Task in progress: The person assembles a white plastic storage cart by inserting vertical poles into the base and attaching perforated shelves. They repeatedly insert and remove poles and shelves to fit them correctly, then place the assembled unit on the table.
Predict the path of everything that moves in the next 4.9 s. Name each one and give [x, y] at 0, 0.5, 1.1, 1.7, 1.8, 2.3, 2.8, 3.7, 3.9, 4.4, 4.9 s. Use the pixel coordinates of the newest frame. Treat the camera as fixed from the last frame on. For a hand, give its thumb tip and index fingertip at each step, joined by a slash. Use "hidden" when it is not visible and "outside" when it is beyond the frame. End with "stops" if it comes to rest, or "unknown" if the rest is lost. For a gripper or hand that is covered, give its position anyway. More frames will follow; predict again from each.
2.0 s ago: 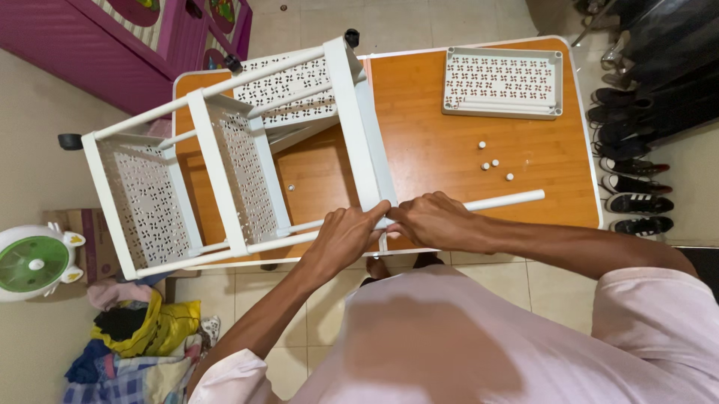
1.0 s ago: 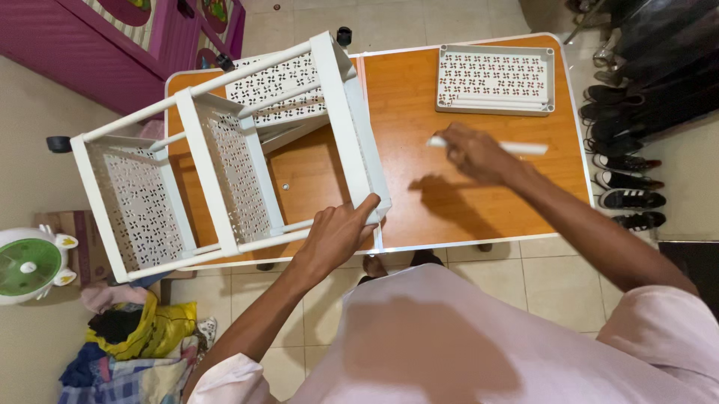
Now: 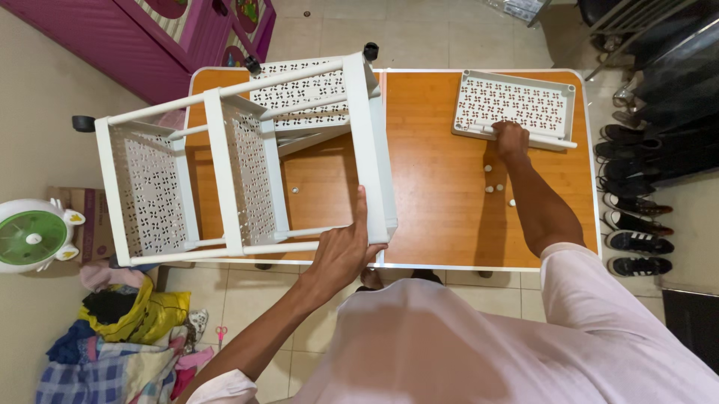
white plastic wheeled cart frame: [242, 171] [243, 172] [239, 173] [242, 175] [244, 175] [242, 180] [238, 169] [378, 179] [383, 182] [379, 206] [373, 205]
white perforated shelf tray: [371, 148] [371, 150] [371, 151] [376, 153] [377, 153] [376, 160] [425, 142] [600, 141] [573, 165] [510, 204] [491, 207]
white plastic pole: [282, 77] [283, 79] [282, 81] [288, 81] [289, 81] [289, 87] [304, 41] [458, 29] [475, 67] [450, 130] [435, 139]
white plastic pole: [309, 105] [310, 106] [309, 105] [310, 108] [311, 109] [310, 114] [322, 82] [463, 68] [461, 92] [437, 145] [430, 153]
left hand: [384, 247]/[356, 188] [384, 248]/[351, 188] [376, 250]/[356, 190] [373, 259]/[363, 192] [365, 258]/[356, 205] [243, 192]/[229, 191] [247, 192]/[225, 189] [387, 207]/[366, 200] [397, 210]/[375, 205] [394, 221]/[374, 220] [386, 216]/[367, 216]
right hand: [497, 131]/[488, 122] [493, 133]/[488, 122] [386, 104]/[392, 80] [362, 95]/[359, 85] [363, 95]/[359, 86] [364, 102]/[359, 91] [416, 60]/[409, 46] [621, 44]/[608, 39] [587, 92]/[574, 81] [514, 157]/[507, 151] [492, 163]/[486, 160]

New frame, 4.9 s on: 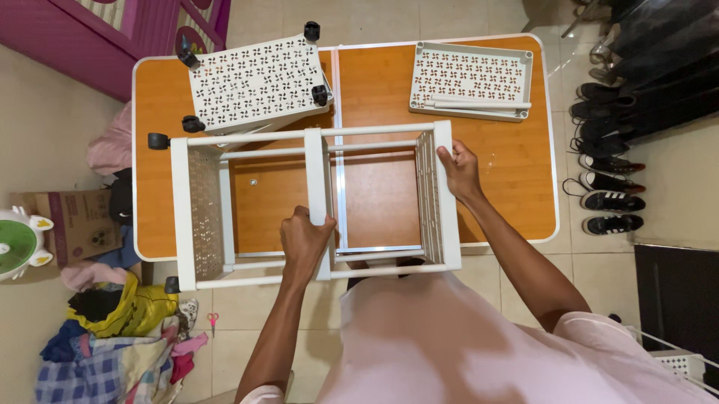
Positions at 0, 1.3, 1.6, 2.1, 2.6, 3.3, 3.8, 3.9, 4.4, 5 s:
white plastic wheeled cart frame: [318, 204] [317, 201] [319, 199] [317, 198] [311, 200] [308, 201] [299, 197] [297, 194] [289, 194] [300, 197]
white perforated shelf tray: [439, 196] [438, 198] [439, 197] [437, 194] [431, 197] [430, 199] [428, 192] [427, 186] [432, 179] [449, 167]
white plastic pole: [376, 129] [363, 134] [365, 133] [366, 133] [368, 134] [365, 135] [353, 126] [348, 119] [337, 122] [352, 147]
white plastic pole: [373, 145] [350, 152] [347, 145] [348, 144] [367, 145] [364, 146] [357, 137] [352, 131] [350, 123] [348, 112]
left hand: [329, 217]/[310, 218] [424, 135]/[418, 126] [425, 133]/[417, 125] [424, 135]/[419, 125] [400, 151]/[399, 142] [401, 147]/[401, 143] [412, 129]/[409, 133] [414, 118]/[410, 121] [399, 102]/[400, 101] [411, 111]/[407, 93]
right hand: [440, 149]/[436, 144] [435, 123]/[430, 126] [433, 122]/[432, 124] [435, 122]/[431, 123] [440, 144]/[438, 137] [422, 133]/[416, 140] [416, 125]/[409, 126] [417, 116]/[409, 120] [413, 101]/[409, 100] [426, 92]/[422, 85]

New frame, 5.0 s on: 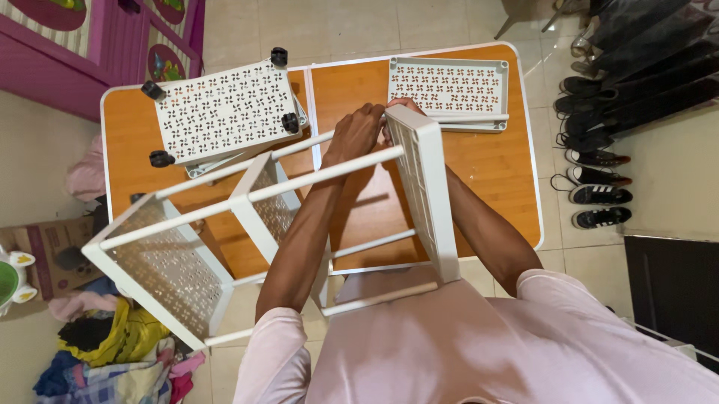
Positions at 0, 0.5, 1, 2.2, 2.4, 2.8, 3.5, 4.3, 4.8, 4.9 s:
white plastic wheeled cart frame: [275, 230] [275, 226] [282, 228] [284, 257] [283, 257] [281, 248] [274, 262] [270, 289] [271, 283] [271, 278]
white perforated shelf tray: [425, 189] [430, 187] [433, 185] [429, 196] [428, 195] [423, 187] [425, 204] [426, 209] [434, 202] [447, 191]
white plastic pole: [326, 174] [344, 211] [362, 230] [373, 270] [372, 271] [369, 264] [364, 279] [373, 306] [372, 295] [372, 289]
white plastic pole: [318, 139] [329, 140] [337, 146] [333, 180] [334, 180] [332, 172] [322, 184] [311, 221] [316, 206] [316, 202]
left hand: [382, 134]/[376, 117] [390, 127]/[390, 118] [397, 132]/[396, 126] [405, 163]/[399, 148] [400, 174]/[399, 167] [377, 184]/[377, 168] [390, 163]/[386, 168] [378, 154]/[375, 153] stops
right hand: [396, 114]/[392, 107] [407, 113]/[405, 107] [409, 126]/[411, 116] [406, 167]/[410, 140] [405, 166]/[407, 144] [397, 171]/[394, 156] [390, 168]/[384, 157] [381, 153]/[380, 142] [404, 141]/[402, 133] [426, 127]/[425, 121]

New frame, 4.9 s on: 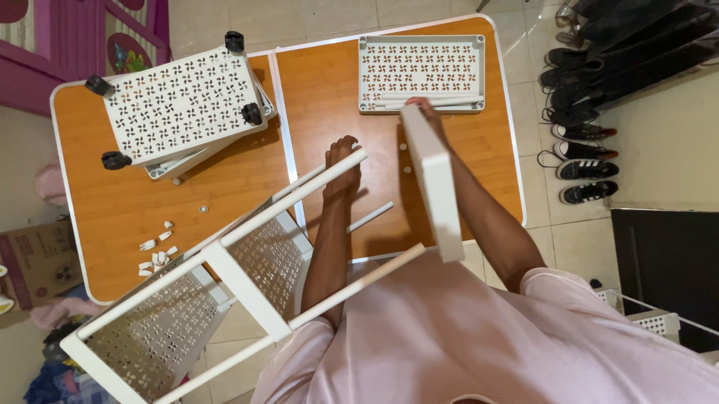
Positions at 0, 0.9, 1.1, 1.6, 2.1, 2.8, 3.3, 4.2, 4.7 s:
white plastic wheeled cart frame: [249, 281] [245, 256] [244, 252] [248, 246] [245, 242] [241, 229] [242, 232] [185, 279] [194, 277]
white perforated shelf tray: [433, 180] [434, 123] [433, 122] [436, 86] [424, 67] [421, 65] [423, 72] stops
white plastic pole: [357, 286] [355, 252] [355, 250] [356, 247] [340, 251] [339, 243] [339, 237] [300, 268] [330, 250]
white plastic pole: [294, 198] [303, 162] [303, 160] [306, 157] [289, 162] [278, 161] [283, 152] [263, 166] [273, 165]
left hand: [358, 147]/[356, 144] [366, 133]/[365, 144] [362, 113]/[378, 111] [366, 81]/[364, 78] [367, 91]/[359, 68] [365, 94]/[355, 71] [367, 120]/[357, 101] [261, 246]/[212, 211] [266, 273]/[221, 236]
right hand: [408, 113]/[406, 106] [483, 90]/[486, 82] [487, 90]/[491, 83] [507, 76]/[514, 55] [490, 67]/[498, 41] [482, 64]/[490, 40] [494, 67]/[510, 47] [340, 192]/[338, 157] [300, 254]/[293, 227]

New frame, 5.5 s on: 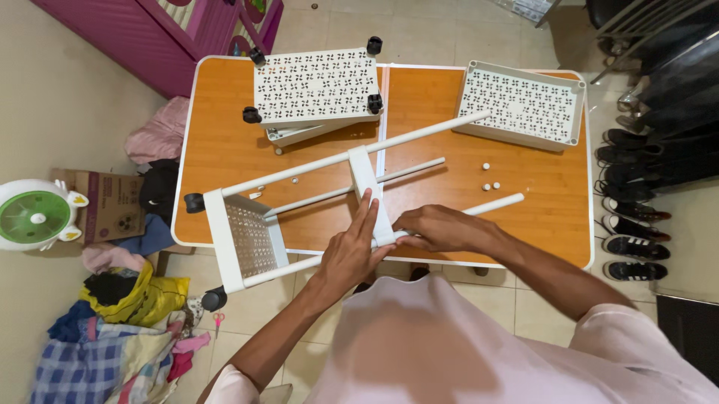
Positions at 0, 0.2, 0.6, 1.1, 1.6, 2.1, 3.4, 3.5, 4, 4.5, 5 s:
white plastic pole: [452, 219] [452, 217] [455, 214] [471, 206] [470, 200] [524, 130] [520, 122] stops
white plastic pole: [428, 131] [428, 130] [426, 129] [428, 126] [435, 124] [442, 121] [435, 119] [436, 118] [432, 122] [432, 130] [431, 132]
left hand: [391, 249]/[372, 198] [392, 250]/[372, 200] [391, 247]/[372, 200] [391, 245]/[372, 198] [398, 238]/[379, 195] [374, 161]/[359, 126] [370, 154]/[355, 135] [365, 156]/[348, 134] [370, 156]/[364, 143] [365, 152]/[352, 157] [361, 151]/[348, 159]
right hand: [401, 245]/[399, 234] [401, 246]/[406, 235] [402, 241]/[396, 224] [409, 240]/[410, 229] [426, 213]/[416, 201] [486, 136]/[477, 124] [509, 82]/[510, 69] [511, 68]/[512, 54] [376, 157]/[367, 138] [375, 160]/[375, 149] [373, 158]/[373, 149]

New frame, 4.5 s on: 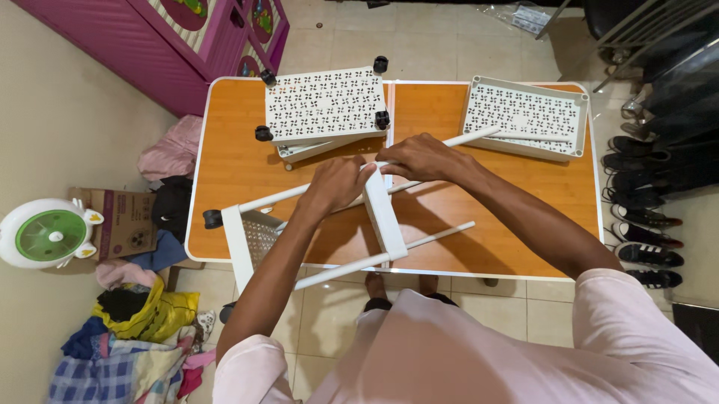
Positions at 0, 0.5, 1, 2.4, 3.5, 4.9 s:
white plastic pole: [440, 145] [439, 147] [444, 144] [539, 128] [524, 108] [524, 108]
left hand: [374, 166]/[361, 171] [370, 165]/[357, 173] [369, 164]/[358, 172] [373, 167]/[365, 164] [389, 300]/[392, 306] [401, 264]/[386, 248]
right hand: [384, 173]/[383, 163] [382, 172]/[381, 163] [380, 173]/[388, 162] [502, 128]/[495, 118] [453, 202]/[440, 184] [406, 264]/[410, 258]

